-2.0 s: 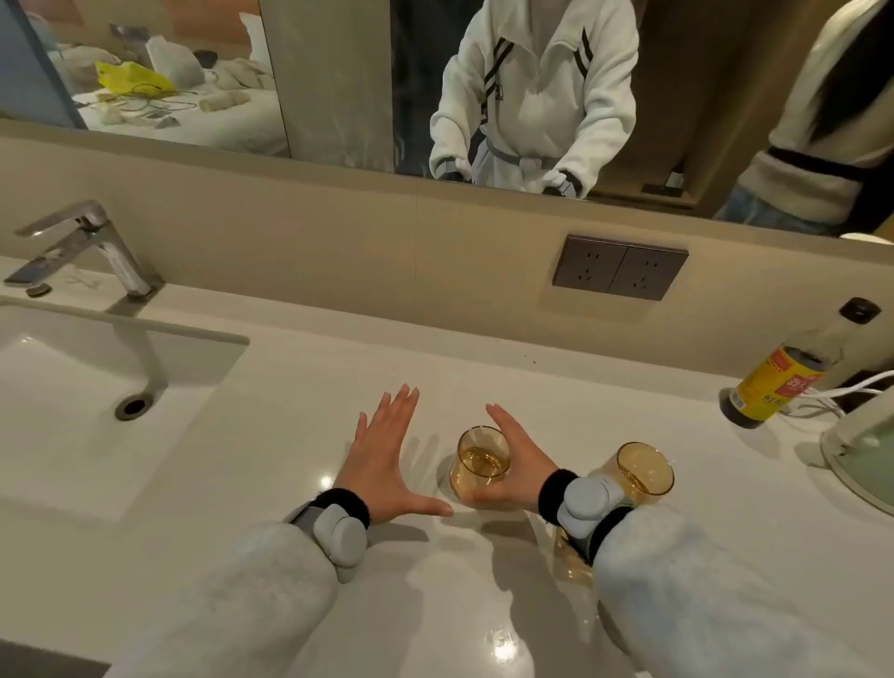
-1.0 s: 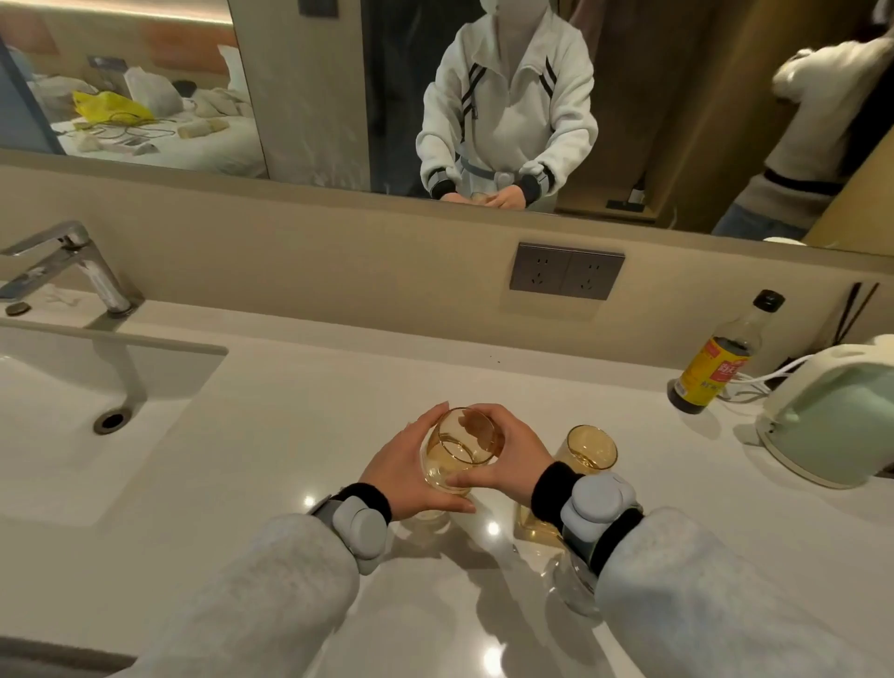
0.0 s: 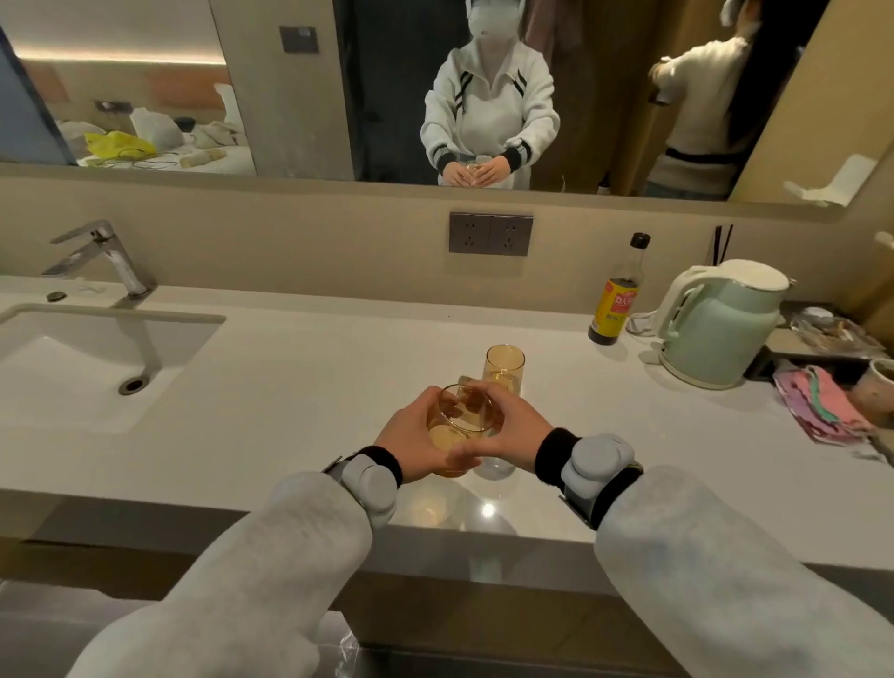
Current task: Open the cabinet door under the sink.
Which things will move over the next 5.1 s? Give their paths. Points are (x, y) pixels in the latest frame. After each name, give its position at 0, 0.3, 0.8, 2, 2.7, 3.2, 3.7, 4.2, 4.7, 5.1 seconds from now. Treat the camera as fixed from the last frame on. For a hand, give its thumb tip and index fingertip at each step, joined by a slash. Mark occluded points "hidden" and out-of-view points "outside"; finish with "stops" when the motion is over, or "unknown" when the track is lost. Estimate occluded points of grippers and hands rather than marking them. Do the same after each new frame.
amber glass cup: (460, 425) (449, 502) (460, 627) (519, 662) outside outside outside outside outside outside
wooden cabinet door: (472, 622) (472, 622) (472, 622) (472, 622) (494, 628) outside outside outside outside outside
left hand: (485, 462)/(460, 407) (468, 541)/(452, 476) (486, 673)/(466, 595) outside/(517, 640) outside/(497, 661) outside outside outside outside outside
right hand: (446, 453)/(461, 389) (435, 532)/(466, 466) (488, 657)/(513, 612) (572, 630)/(583, 585) (580, 639)/(580, 607) outside outside outside outside outside

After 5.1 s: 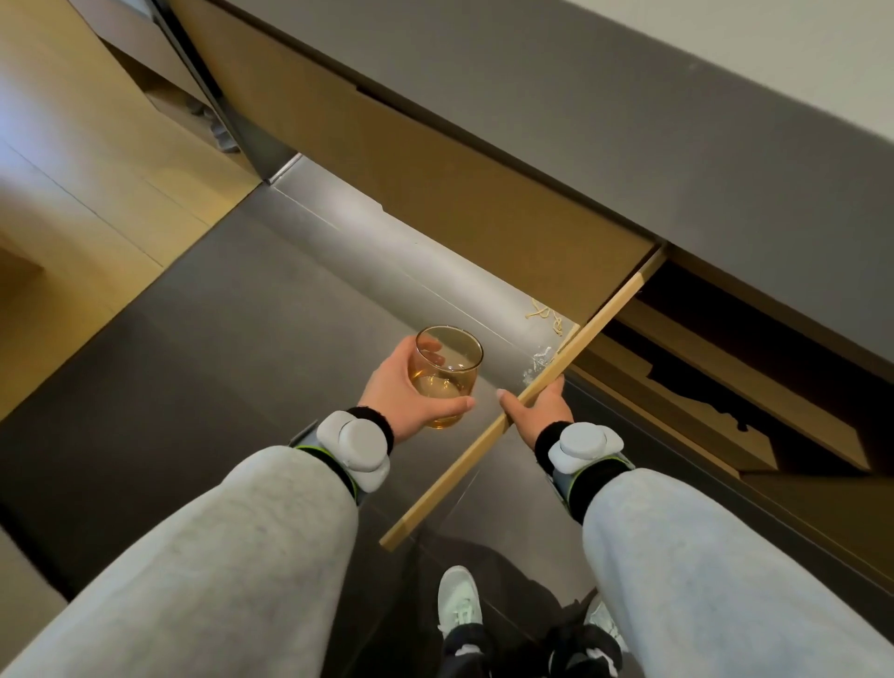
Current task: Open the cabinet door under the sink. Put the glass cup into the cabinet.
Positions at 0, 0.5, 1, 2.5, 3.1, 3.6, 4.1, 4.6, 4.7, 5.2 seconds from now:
amber glass cup: (444, 373) (524, 373) (737, 419) (686, 378) (672, 328) (660, 303) (654, 295) (678, 296) (678, 296) hidden
wooden cabinet door: (520, 401) (632, 337) stops
left hand: (474, 402)/(442, 347) (560, 406)/(520, 345) (777, 451)/(722, 390) (683, 414)/(648, 366) (660, 376)/(631, 340) (653, 367)/(629, 333) (651, 371)/(628, 340) (698, 383)/(670, 350) (716, 380)/(688, 348) (890, 328)/(862, 282)
right hand: (497, 396)/(551, 374) (550, 402)/(574, 378) (783, 414)/(755, 393) (668, 393)/(676, 371) (650, 335)/(676, 317) (645, 313)/(661, 309) (648, 301)/(665, 305) (682, 340)/(705, 329) (692, 343)/(711, 333) (809, 347)/(801, 329)

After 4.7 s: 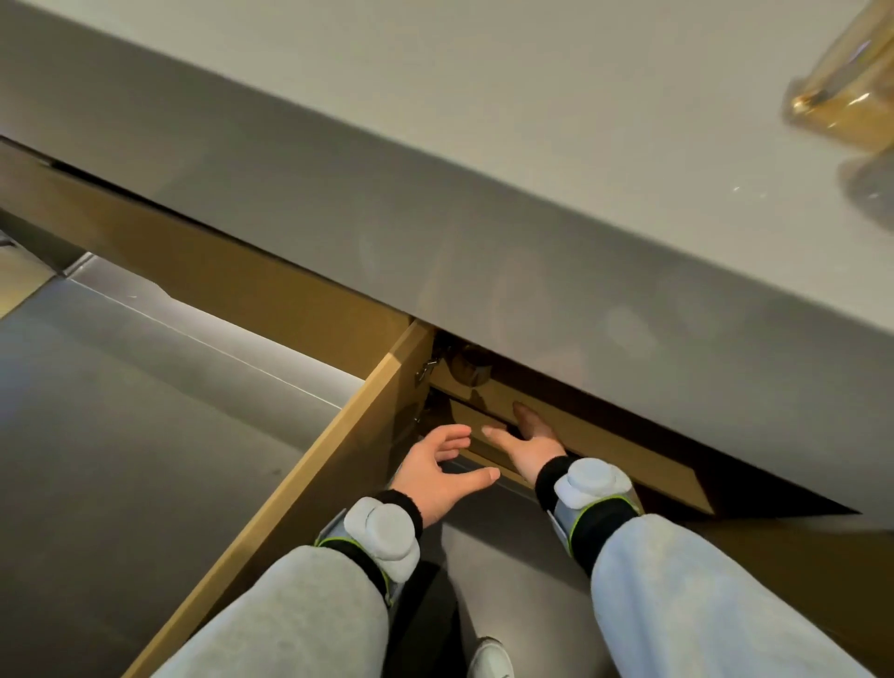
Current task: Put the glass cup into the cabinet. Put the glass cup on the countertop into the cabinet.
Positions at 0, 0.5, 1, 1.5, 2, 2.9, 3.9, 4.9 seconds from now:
amber glass cup: (848, 92) (848, 92) (848, 92) (848, 92) (848, 92) (879, 105) (832, 17) (768, 30)
left hand: (498, 471)/(476, 429) (582, 422)/(556, 357) outside/(878, 75) unknown
right hand: (479, 422)/(512, 401) (536, 441)/(542, 409) (848, 210)/(796, 185) outside outside outside outside outside

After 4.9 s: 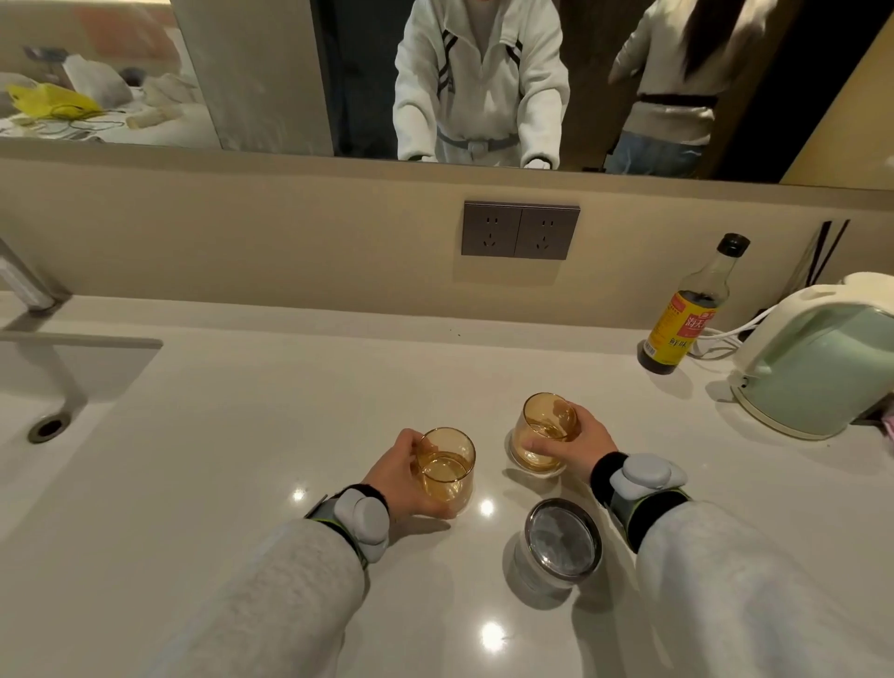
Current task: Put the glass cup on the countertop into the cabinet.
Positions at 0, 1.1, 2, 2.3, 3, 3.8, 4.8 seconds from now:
amber glass cup: (543, 431) (558, 540) outside outside outside outside (408, 659)
left hand: (456, 513)/(432, 448) (462, 647)/(397, 537) outside outside outside outside outside
right hand: (524, 446)/(553, 408) (532, 562)/(549, 454) outside outside outside outside/(415, 659) (396, 659)/(428, 639)

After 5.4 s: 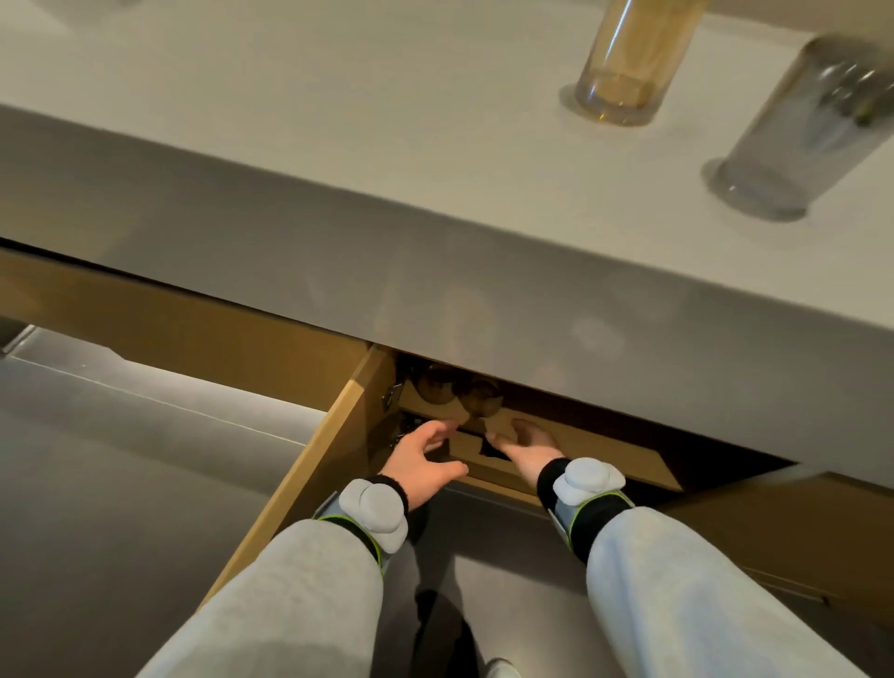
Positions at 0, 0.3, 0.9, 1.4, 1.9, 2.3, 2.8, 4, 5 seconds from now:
amber glass cup: (636, 56) (636, 56) (636, 56) (636, 56) (636, 56) (636, 53) (630, 62) (548, 349) (555, 550)
left hand: (464, 466)/(456, 422) (476, 465)/(470, 409) (549, 213)/(529, 128) outside outside outside (605, 12)/outside (439, 381)/(441, 306) (489, 535)/(482, 495)
right hand: (484, 431)/(510, 420) (484, 445)/(500, 428) (489, 234)/(496, 216) outside outside (637, 13)/outside (644, 52)/(639, 12) (512, 443)/(546, 252) (531, 594)/(546, 501)

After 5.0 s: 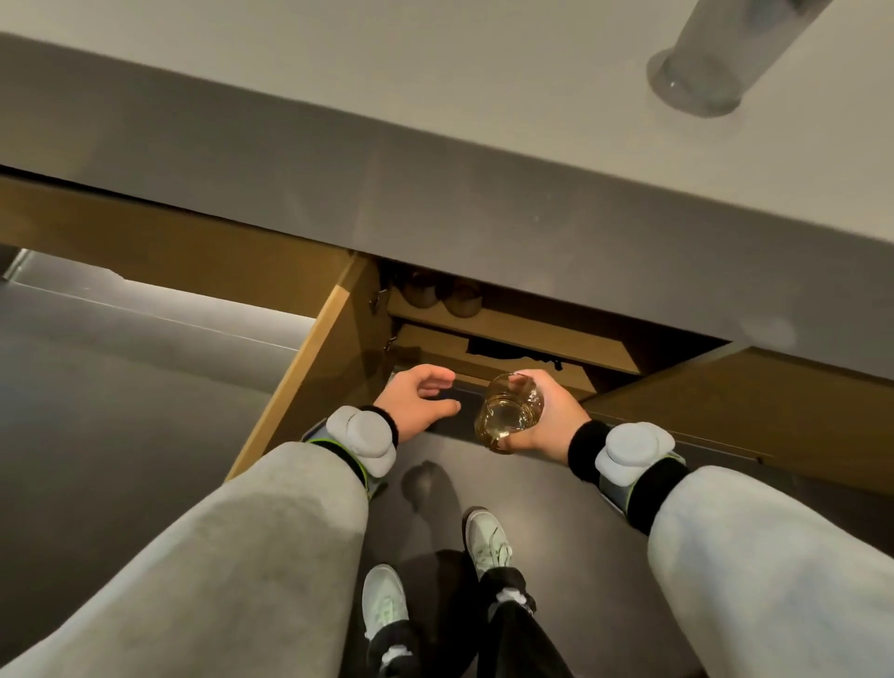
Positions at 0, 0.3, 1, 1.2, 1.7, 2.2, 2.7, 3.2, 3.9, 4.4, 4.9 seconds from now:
amber glass cup: (508, 411) (511, 393) (517, 338) (515, 328) (509, 316) (506, 310) (506, 311) (506, 311) hidden hidden hidden
left hand: (458, 403)/(454, 376) (465, 393)/(462, 369) (483, 361)/(478, 341) (480, 358)/(477, 336) (471, 351)/(470, 330) (473, 348)/(472, 328) (475, 355)/(472, 335) (477, 365)/(474, 338) (545, 239)/(539, 202) outside (670, 3)/outside
right hand: (489, 441)/(505, 378) (497, 423)/(511, 366) (503, 357)/(525, 317) (503, 347)/(521, 312) (496, 330)/(518, 299) (492, 319)/(525, 295) (499, 340)/(530, 313) (491, 380)/(524, 343) (562, 233)/(568, 172) outside outside

